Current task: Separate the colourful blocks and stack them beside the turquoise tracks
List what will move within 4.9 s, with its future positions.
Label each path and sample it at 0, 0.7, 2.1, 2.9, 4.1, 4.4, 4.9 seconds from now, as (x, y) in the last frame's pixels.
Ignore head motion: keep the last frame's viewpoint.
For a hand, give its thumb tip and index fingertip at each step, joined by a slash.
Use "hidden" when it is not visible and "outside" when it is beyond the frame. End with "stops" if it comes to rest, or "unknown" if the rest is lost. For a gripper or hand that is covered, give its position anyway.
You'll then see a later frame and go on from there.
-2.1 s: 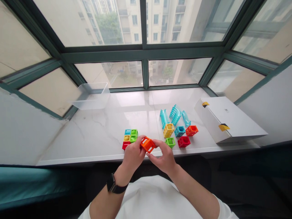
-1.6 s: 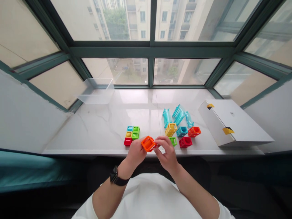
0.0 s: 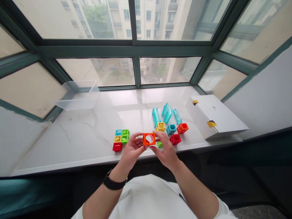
orange cube block: (149, 139) (188, 134) (187, 124) stops
green cube block: (125, 139) (125, 139) (125, 139) (125, 139) (125, 139) (125, 139) (131, 143)
left hand: (147, 145)/(143, 135) (177, 137)/(177, 126) (184, 129)/(182, 120) (184, 129)/(182, 124) (116, 137)/(120, 133) (121, 136)/(126, 133) (122, 137)/(127, 136)
right hand: (152, 146)/(154, 132) (188, 139)/(191, 129) (188, 128)/(187, 120) (188, 128)/(185, 121) (179, 131)/(178, 126) (131, 146)/(126, 142) (135, 145)/(132, 144)

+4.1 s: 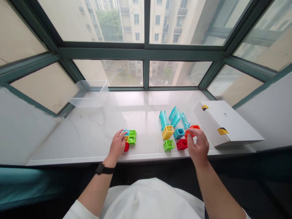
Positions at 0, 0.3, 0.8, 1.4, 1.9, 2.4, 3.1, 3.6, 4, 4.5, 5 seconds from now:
green cube block: (132, 140) (132, 140) (137, 143) (157, 139) (150, 147) (146, 150) (159, 147) (165, 150) (173, 147) (180, 145) (173, 143)
left hand: (124, 137)/(127, 133) (128, 136)/(133, 133) (129, 137)/(134, 136) (139, 142)/(140, 137) (146, 148)/(146, 146) (147, 143)/(149, 143) (152, 147)/(153, 143) (161, 156)/(160, 146) (166, 156)/(165, 144) (165, 150)/(163, 139) (167, 149)/(166, 137)
right hand: (190, 135)/(188, 131) (138, 147)/(134, 142) (142, 146)/(139, 145) (160, 144)/(164, 143) (155, 156)/(155, 150) (154, 155)/(153, 144) (160, 153)/(162, 142) (164, 155)/(165, 141) (173, 153)/(173, 142) (182, 149)/(182, 140) (175, 147)/(174, 138)

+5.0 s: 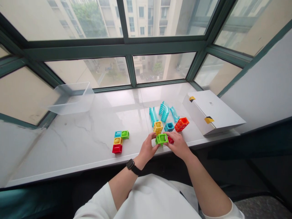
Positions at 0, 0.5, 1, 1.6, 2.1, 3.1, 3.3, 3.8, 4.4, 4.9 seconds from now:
green cube block: (125, 134) (125, 134) (125, 134) (125, 134) (125, 134) (137, 143) (146, 142) (150, 145) (151, 150) (158, 140)
blue cube block: (118, 134) (118, 134) (118, 134) (118, 134) (121, 136) (127, 138) (125, 136) stops
left hand: (159, 145)/(156, 134) (159, 145)/(156, 134) (160, 145)/(157, 135) (131, 146)/(129, 142) (126, 137)/(123, 129) (131, 142)/(131, 133) (128, 137)/(129, 131) (144, 152)/(147, 149) (146, 154)/(154, 146) (154, 150)/(148, 133)
right hand: (165, 142)/(163, 133) (165, 141)/(162, 133) (165, 141)/(162, 133) (169, 140)/(168, 129) (141, 150)/(136, 145) (136, 149)/(141, 138) (143, 150)/(151, 137) (147, 150)/(154, 138) (153, 153)/(156, 139) (161, 146)/(163, 133)

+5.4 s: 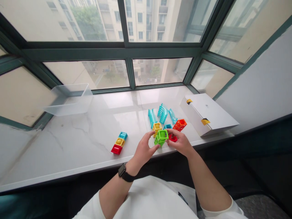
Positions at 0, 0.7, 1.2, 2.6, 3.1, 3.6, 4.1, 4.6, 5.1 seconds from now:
blue cube block: (123, 136) (123, 136) (123, 136) (128, 138) (133, 144) (131, 140) (134, 143) (133, 148) (142, 144)
yellow cube block: (120, 142) (120, 142) (120, 142) hidden (127, 146) (121, 143) (118, 142) stops
left hand: (159, 145)/(156, 132) (159, 144)/(157, 132) (160, 145)/(159, 135) (126, 142)/(126, 136) (131, 148)/(130, 138) (124, 142)/(124, 135) (134, 146)/(132, 132) (132, 150)/(132, 139) (134, 146)/(130, 133)
right hand: (167, 140)/(165, 131) (166, 140)/(164, 132) (166, 141)/(163, 132) (134, 154)/(130, 147) (134, 148)/(133, 141) (135, 143)/(137, 137) (137, 151)/(140, 140) (138, 155)/(141, 138) (146, 151)/(150, 136)

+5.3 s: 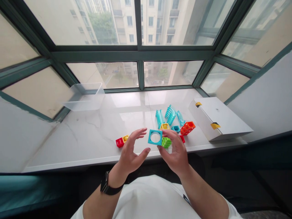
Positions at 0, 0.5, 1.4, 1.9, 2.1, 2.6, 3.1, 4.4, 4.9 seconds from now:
blue cube block: (155, 137) (164, 140) (179, 123) (178, 124) (178, 125) stops
left hand: (148, 148)/(143, 130) (161, 149)/(162, 134) (179, 126)/(176, 121) (178, 128)/(175, 122) (178, 129)/(175, 123) (177, 130)/(174, 124) (177, 130)/(174, 123) (144, 115)/(143, 116) (126, 143)/(124, 136)
right hand: (160, 145)/(162, 132) (171, 145)/(168, 133) (182, 135)/(179, 130) (183, 134)/(178, 130) (183, 135)/(178, 130) (182, 135)/(178, 131) (177, 134)/(174, 134) (184, 137)/(182, 134) (180, 144)/(175, 142)

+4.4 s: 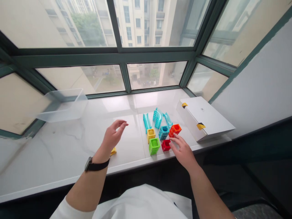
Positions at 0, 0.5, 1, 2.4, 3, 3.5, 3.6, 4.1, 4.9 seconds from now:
yellow cube block: (113, 151) (111, 151) (127, 151) (133, 159) (133, 162) (129, 163) (130, 161) (128, 165) (124, 161)
red cube block: hidden (104, 155) (118, 155) (92, 159) stops
left hand: (126, 124)/(126, 123) (110, 155)/(109, 146) (124, 155)/(126, 146) (118, 151)/(122, 142) (125, 170)/(133, 164) (123, 163)/(134, 158) (123, 162)/(131, 155) (121, 161)/(120, 162) (121, 164)/(124, 152)
right hand: (171, 143)/(169, 139) (161, 155)/(155, 154) (132, 161)/(130, 151) (136, 158)/(132, 156) (136, 161)/(135, 157) (134, 163)/(134, 150) (134, 162)/(136, 148) (129, 167)/(130, 155) (132, 169)/(132, 149)

